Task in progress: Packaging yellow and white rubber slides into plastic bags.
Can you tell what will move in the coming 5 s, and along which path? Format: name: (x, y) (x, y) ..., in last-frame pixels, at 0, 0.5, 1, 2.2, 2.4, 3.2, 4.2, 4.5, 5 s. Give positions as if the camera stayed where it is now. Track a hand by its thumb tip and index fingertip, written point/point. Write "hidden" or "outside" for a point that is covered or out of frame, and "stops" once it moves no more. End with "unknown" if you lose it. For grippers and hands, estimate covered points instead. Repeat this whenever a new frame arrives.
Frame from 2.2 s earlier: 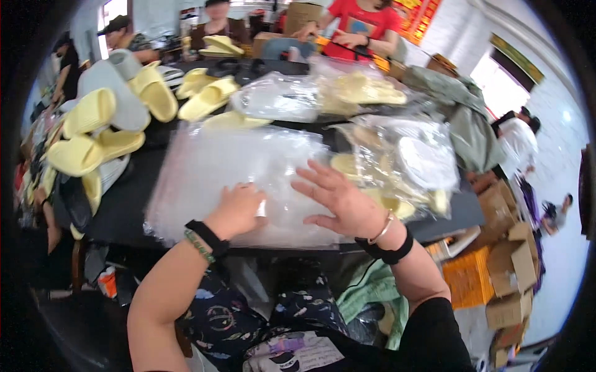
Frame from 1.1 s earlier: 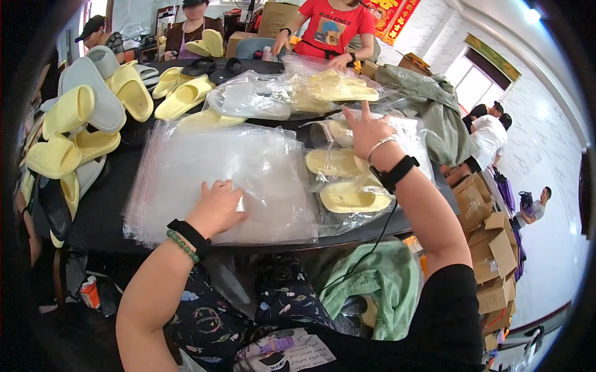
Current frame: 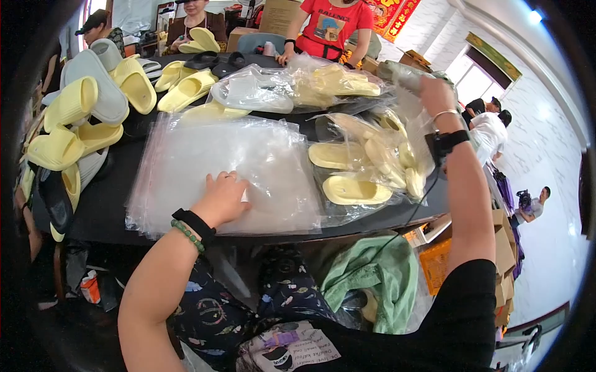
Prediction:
white rubber slide: (412, 107) (352, 48) (210, 147) (223, 144) (225, 142) (234, 135) (234, 135) (234, 135) (238, 138)
white rubber slide: (417, 139) (341, 86) (207, 190) (208, 186) (213, 182) (224, 177) (224, 177) (224, 177) (229, 174)
clear plastic bag: (414, 121) (336, 70) (216, 167) (236, 164) (234, 164) (222, 166) (215, 170) (215, 169) (223, 171)
left hand: (247, 207)/(242, 188) (211, 134)/(208, 125) (143, 148)/(147, 155) (282, 243)/(298, 217) (284, 245)/(302, 220) (147, 139)/(147, 127) (170, 148)/(170, 128) (194, 178)/(205, 150) (214, 168)/(229, 153)
right hand: (422, 88)/(422, 84) (428, 4)/(425, 1) (274, 167)/(293, 141) (286, 141)/(288, 126) (287, 149)/(289, 124) (289, 215)/(278, 155) (292, 213)/(278, 155) (295, 216)/(280, 156) unknown

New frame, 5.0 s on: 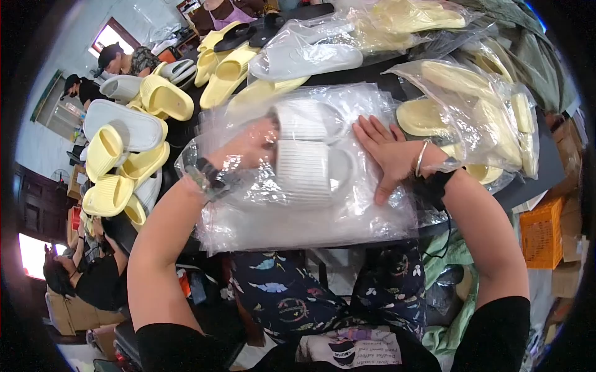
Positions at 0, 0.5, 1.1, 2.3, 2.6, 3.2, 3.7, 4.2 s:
white rubber slide: (296, 121) (145, 160) (287, 97) (237, 155) stops
white rubber slide: (293, 172) (166, 196) (329, 158) (281, 178) stops
clear plastic bag: (293, 158) (292, 167) (290, 176) stops
yellow rubber slide: (108, 195) (108, 195) (108, 195) (149, 240) (99, 213) (43, 136) (65, 192) (67, 208)
yellow rubber slide: (104, 152) (104, 152) (104, 152) (104, 152) (104, 152) (70, 93) (105, 139) (102, 148)
left hand: (280, 159)/(295, 136) (139, 182)/(142, 169) (292, 128)/(293, 114) (172, 254)/(151, 239) (137, 213)/(127, 199) (63, 102)/(53, 107) (99, 136)/(95, 148) (97, 142)/(89, 150)

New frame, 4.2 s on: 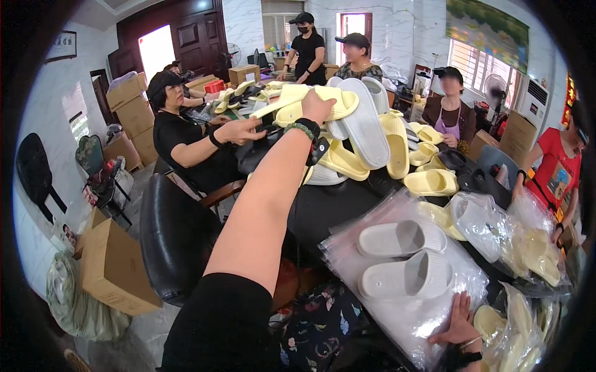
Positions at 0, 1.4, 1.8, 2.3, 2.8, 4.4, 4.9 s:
white rubber slide: (402, 239) (402, 239) (402, 239) (402, 239) (407, 239) (437, 203) (364, 56)
white rubber slide: (407, 277) (407, 277) (407, 277) (407, 277) (407, 277) (407, 277) (319, 69)
yellow rubber slide: (281, 100) (293, 112) (293, 112) (293, 112) hidden hidden hidden
yellow rubber slide: (324, 105) (322, 132) (316, 137) (340, 153) stops
left hand: (336, 102)/(322, 95) (339, 136)/(309, 111) (339, 148)/(315, 118) (407, 246)/(411, 222) (396, 249)/(397, 223) (419, 194)/(415, 174) (306, 83)/(307, 79)

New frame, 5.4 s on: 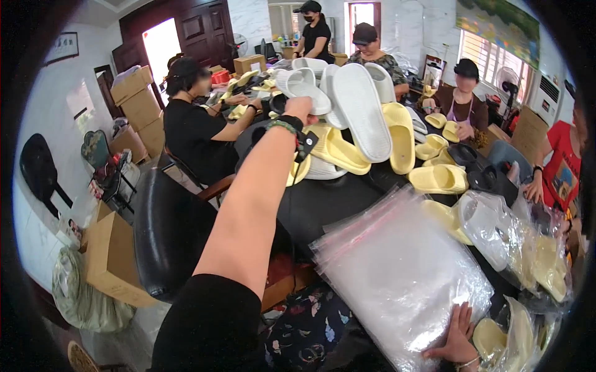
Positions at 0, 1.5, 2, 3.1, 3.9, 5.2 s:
white rubber slide: (304, 90) (333, 103) stops
left hand: (342, 122)/(340, 122) (208, 249)/(213, 224) (215, 261)/(218, 246) (348, 305)/(370, 294) (386, 351)/(407, 343) (384, 313)/(410, 296)
right hand: (424, 368)/(469, 319) (448, 342)/(477, 299) (443, 350)/(465, 309) outside unknown

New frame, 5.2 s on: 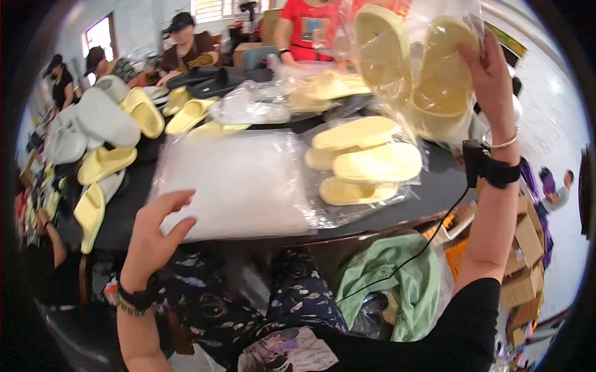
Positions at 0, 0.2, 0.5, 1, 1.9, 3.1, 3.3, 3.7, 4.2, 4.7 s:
pair of yellow rubber slides: (414, 73) (317, 89) (217, 160) (199, 175) (199, 175) (199, 175) (227, 187) (229, 189) (234, 191) (229, 187)
clear plastic bag: (412, 67) (298, 85) (207, 155) (192, 177) (189, 176) (215, 184) (218, 184) (218, 187) (220, 186) (222, 182)
left hand: (189, 222)/(188, 193) (167, 202)/(159, 171) (121, 198)/(119, 184) (146, 180)/(131, 174) (135, 145)/(140, 151) (150, 149)/(159, 162) (153, 150)/(161, 159) (152, 151)/(161, 161) (159, 130)/(183, 153) (161, 132)/(175, 138)
right hand: (459, 46)/(460, 29) (362, 21)/(351, 2) (223, 84)/(211, 55) (252, 164)/(263, 157) (250, 183)/(256, 162) (284, 199)/(287, 189) (283, 208)/(284, 193) (291, 216)/(285, 197) (284, 196)/(269, 142) (296, 202)/(280, 155)

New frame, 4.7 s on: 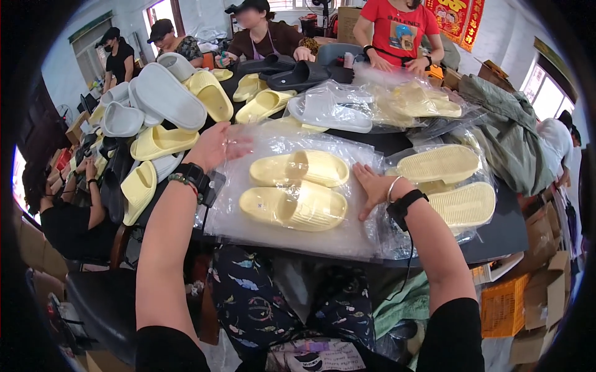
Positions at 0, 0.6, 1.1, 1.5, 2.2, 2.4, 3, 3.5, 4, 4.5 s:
pair of yellow rubber slides: (296, 190) (295, 191) (318, 193) (313, 195) (313, 195) (313, 195) (316, 195) (252, 186) (179, 164) (277, 187)
clear plastic bag: (291, 184) (287, 184) (304, 185) (299, 189) (295, 193) (295, 192) (304, 190) (310, 194) (294, 192) (294, 192)
left hand: (229, 121)/(244, 129) (237, 124)/(238, 132) (235, 119)/(250, 129) (214, 162)/(243, 174) (212, 185)/(222, 178) (243, 183)/(255, 166) (306, 203)/(324, 181) (241, 186)/(245, 179) (173, 163)/(172, 154) (279, 186)/(278, 181)
right hand: (364, 219)/(355, 165) (347, 164)/(354, 155) (371, 174)/(376, 161) (368, 226)/(367, 162) unknown

